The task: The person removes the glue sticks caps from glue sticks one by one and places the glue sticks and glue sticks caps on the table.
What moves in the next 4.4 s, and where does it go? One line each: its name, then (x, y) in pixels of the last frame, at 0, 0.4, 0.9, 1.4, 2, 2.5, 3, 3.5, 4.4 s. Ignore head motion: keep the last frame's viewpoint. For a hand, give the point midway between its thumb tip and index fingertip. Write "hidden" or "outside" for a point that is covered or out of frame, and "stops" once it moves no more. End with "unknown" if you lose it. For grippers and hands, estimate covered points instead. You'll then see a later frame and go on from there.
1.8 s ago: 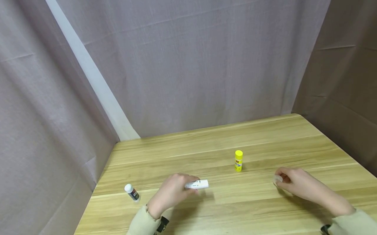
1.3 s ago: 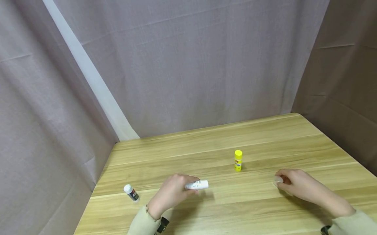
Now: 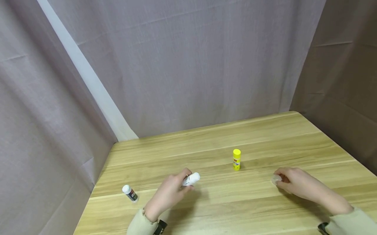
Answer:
white glue stick: (191, 180) (179, 175) (164, 180) (157, 184) (157, 186) (157, 185) (157, 185) (157, 185) (159, 190)
left hand: (199, 182) (192, 176) (177, 181) (170, 185) (170, 187) (170, 186) (171, 187) (170, 186) (170, 173)
right hand: (279, 179) (279, 179) (279, 180) (279, 179) (278, 179) (278, 178) (278, 178) (278, 179) (275, 166)

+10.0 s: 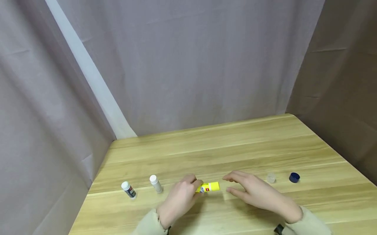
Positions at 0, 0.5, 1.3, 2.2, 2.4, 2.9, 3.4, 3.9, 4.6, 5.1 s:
yellow glue stick: (204, 188) (208, 192) (207, 196) (205, 194) (206, 190) (205, 191) (204, 189) (201, 189) stops
yellow glue stick cap: (215, 186) (220, 192) (218, 195) (217, 193) (218, 190) (217, 189) (216, 188) (213, 186) stops
left hand: (208, 189) (211, 193) (209, 197) (210, 195) (208, 189) stops
right hand: (231, 184) (219, 193) (218, 197) (218, 193) (219, 190) (219, 191) (218, 187) (219, 185) (216, 187) (217, 183)

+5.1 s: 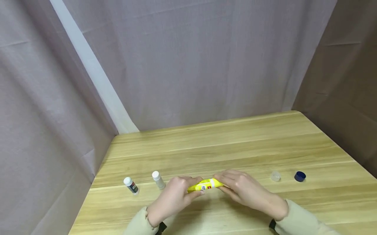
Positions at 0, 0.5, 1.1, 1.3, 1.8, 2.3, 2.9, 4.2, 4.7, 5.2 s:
right hand: (221, 181) (220, 179) (224, 183) (225, 184) (223, 185) (223, 182) (223, 187) (222, 192) stops

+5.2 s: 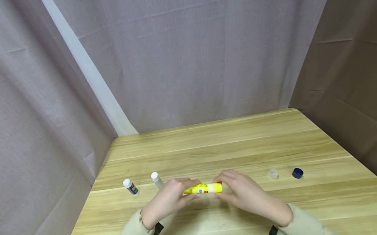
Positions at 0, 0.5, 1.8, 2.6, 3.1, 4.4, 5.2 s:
yellow glue stick: (200, 189) (201, 192) (197, 191) (197, 189) (196, 190) (186, 172) (192, 171)
yellow glue stick cap: (218, 188) (219, 191) (239, 163) (247, 168) (248, 171) stops
left hand: (207, 190) (206, 192) (204, 191) (203, 190) (203, 190) (199, 174) (203, 174)
right hand: (220, 189) (221, 193) (240, 165) (249, 168) (250, 171) stops

